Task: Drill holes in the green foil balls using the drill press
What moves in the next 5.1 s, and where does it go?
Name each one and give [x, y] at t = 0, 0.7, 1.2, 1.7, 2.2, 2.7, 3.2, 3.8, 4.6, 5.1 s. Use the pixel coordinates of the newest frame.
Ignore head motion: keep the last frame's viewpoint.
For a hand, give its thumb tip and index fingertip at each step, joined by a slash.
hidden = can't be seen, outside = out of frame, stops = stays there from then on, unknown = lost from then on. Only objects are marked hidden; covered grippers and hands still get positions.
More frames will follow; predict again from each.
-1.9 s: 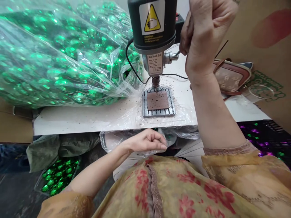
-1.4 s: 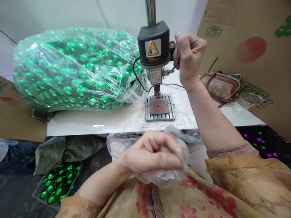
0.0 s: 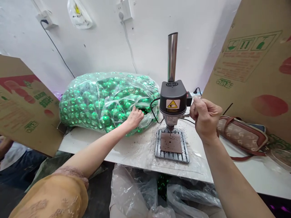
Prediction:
green foil ball: hidden hidden [153, 128] [164, 132] [170, 134] [171, 136] [172, 138] [172, 137] [172, 137] [172, 166]
left hand: [139, 116]/[143, 116] [147, 117]/[149, 112] [151, 124]/[151, 122] [166, 133]/[162, 129] [171, 136]/[167, 130] [174, 141]/[170, 132] [175, 141]/[171, 134] [175, 142]/[171, 134] [175, 142]/[171, 134] [176, 172]/[174, 163]
right hand: [195, 98]/[197, 115] [196, 98]/[197, 115] [196, 98]/[198, 115] [197, 97]/[200, 114] [198, 97]/[201, 113] [197, 98]/[202, 113] [196, 97]/[200, 113] [198, 115]/[205, 130] [192, 128]/[201, 139] [197, 99]/[203, 115]

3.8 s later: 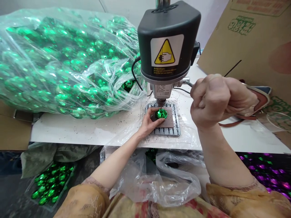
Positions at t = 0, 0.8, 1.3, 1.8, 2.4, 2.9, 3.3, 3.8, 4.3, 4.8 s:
metal drill press lever: [191, 85] [190, 90] [194, 82] [192, 80] [193, 79] [194, 78] [193, 78] [196, 78] [198, 79] [202, 76]
green foil ball: [161, 114] [161, 114] [161, 145] [158, 156] hidden hidden hidden hidden hidden hidden
green foil ball: hidden hidden hidden hidden hidden [132, 84] [142, 101] [155, 110] [158, 112] [158, 112]
left hand: [165, 119]/[160, 110] [165, 119]/[160, 110] [165, 150]/[163, 141] [152, 148]/[161, 151] [136, 85]/[136, 79] [132, 92]/[136, 86] [145, 102]/[139, 93] [156, 110]/[153, 105] [162, 115]/[158, 107] [160, 115]/[157, 107]
right hand: [214, 79]/[212, 104] [194, 103]/[200, 117] [223, 33]/[223, 78] [219, 41]/[211, 83] [223, 43]/[208, 87] [226, 44]/[210, 88] [224, 45]/[208, 90] [225, 46]/[213, 88] [224, 46]/[216, 89] unknown

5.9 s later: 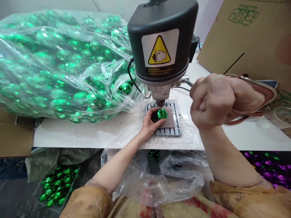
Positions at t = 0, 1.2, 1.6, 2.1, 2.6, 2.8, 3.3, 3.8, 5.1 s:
metal drill press lever: [191, 84] [192, 79] [193, 77] [195, 76] [197, 75] [197, 76] [195, 79] [192, 83] [196, 79]
green foil ball: [162, 114] [158, 163] hidden hidden hidden hidden hidden hidden hidden
green foil ball: hidden hidden hidden [138, 104] [156, 112] [158, 113] [161, 114] [162, 114] [160, 162]
left hand: [166, 119]/[160, 110] [164, 164]/[161, 154] [130, 90]/[134, 86] [142, 107]/[142, 99] [155, 111]/[154, 106] [160, 114]/[157, 108] [166, 117]/[159, 109] [166, 118]/[160, 109] [163, 170]/[164, 157]
right hand: [212, 86]/[212, 108] [223, 19]/[219, 74] [225, 24]/[215, 79] [223, 25]/[219, 79] unknown

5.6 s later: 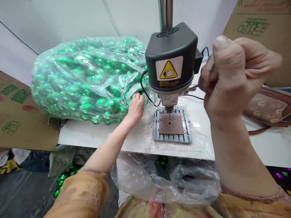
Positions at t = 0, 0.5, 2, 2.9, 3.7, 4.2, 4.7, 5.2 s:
metal drill press lever: [198, 86] [198, 85] [201, 88] [199, 87] [196, 93] [197, 95] [199, 91] [198, 90]
green foil ball: hidden hidden [164, 117] [170, 119] [171, 120] [171, 120] [167, 132] hidden
left hand: [139, 102]/[145, 99] [143, 84]/[144, 81] [167, 119]/[163, 112] [175, 125]/[169, 114] [175, 126]/[170, 114] [176, 126]/[170, 115] [173, 139]/[166, 127] [150, 133]/[158, 131]
right hand: [218, 39]/[214, 79] [219, 42]/[214, 82] [224, 40]/[218, 84] [218, 50]/[218, 88] [209, 101]/[218, 118] [201, 109]/[212, 124] [219, 45]/[223, 82] [217, 52]/[216, 90]

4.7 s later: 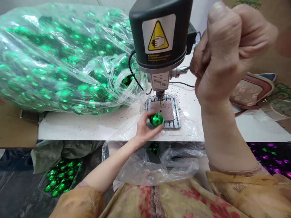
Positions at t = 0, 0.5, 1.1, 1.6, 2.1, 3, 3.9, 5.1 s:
metal drill press lever: [189, 68] [188, 65] [190, 63] [191, 61] [191, 62] [194, 62] [191, 66] [189, 70]
green foil ball: hidden hidden hidden [130, 84] [148, 102] [156, 105] [160, 108] [161, 107]
left hand: [163, 125]/[157, 115] [141, 121]/[148, 119] [126, 79]/[127, 78] [132, 90]/[135, 83] [144, 99]/[147, 93] [159, 106]/[156, 99] [164, 112]/[160, 102] [165, 112]/[160, 102]
right hand: [215, 2]/[214, 54] [213, 10]/[207, 66] [213, 13]/[205, 69] [210, 17]/[204, 70] [215, 15]/[204, 69] [218, 13]/[208, 68] [208, 46]/[207, 84] [198, 60]/[202, 92]

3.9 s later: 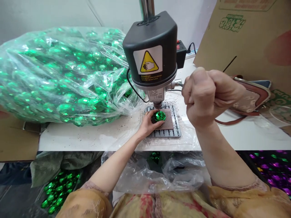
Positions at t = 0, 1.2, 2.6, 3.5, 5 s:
metal drill press lever: [182, 85] [181, 87] [181, 80] [183, 81] [180, 90]
left hand: [164, 120]/[159, 110] [164, 120]/[159, 110] [127, 98]/[131, 89] [159, 115]/[155, 109] [164, 121]/[159, 111]
right hand: [194, 70]/[200, 100] [188, 80]/[196, 107] [199, 38]/[196, 82] [199, 40]/[199, 82] [184, 100]/[195, 117]

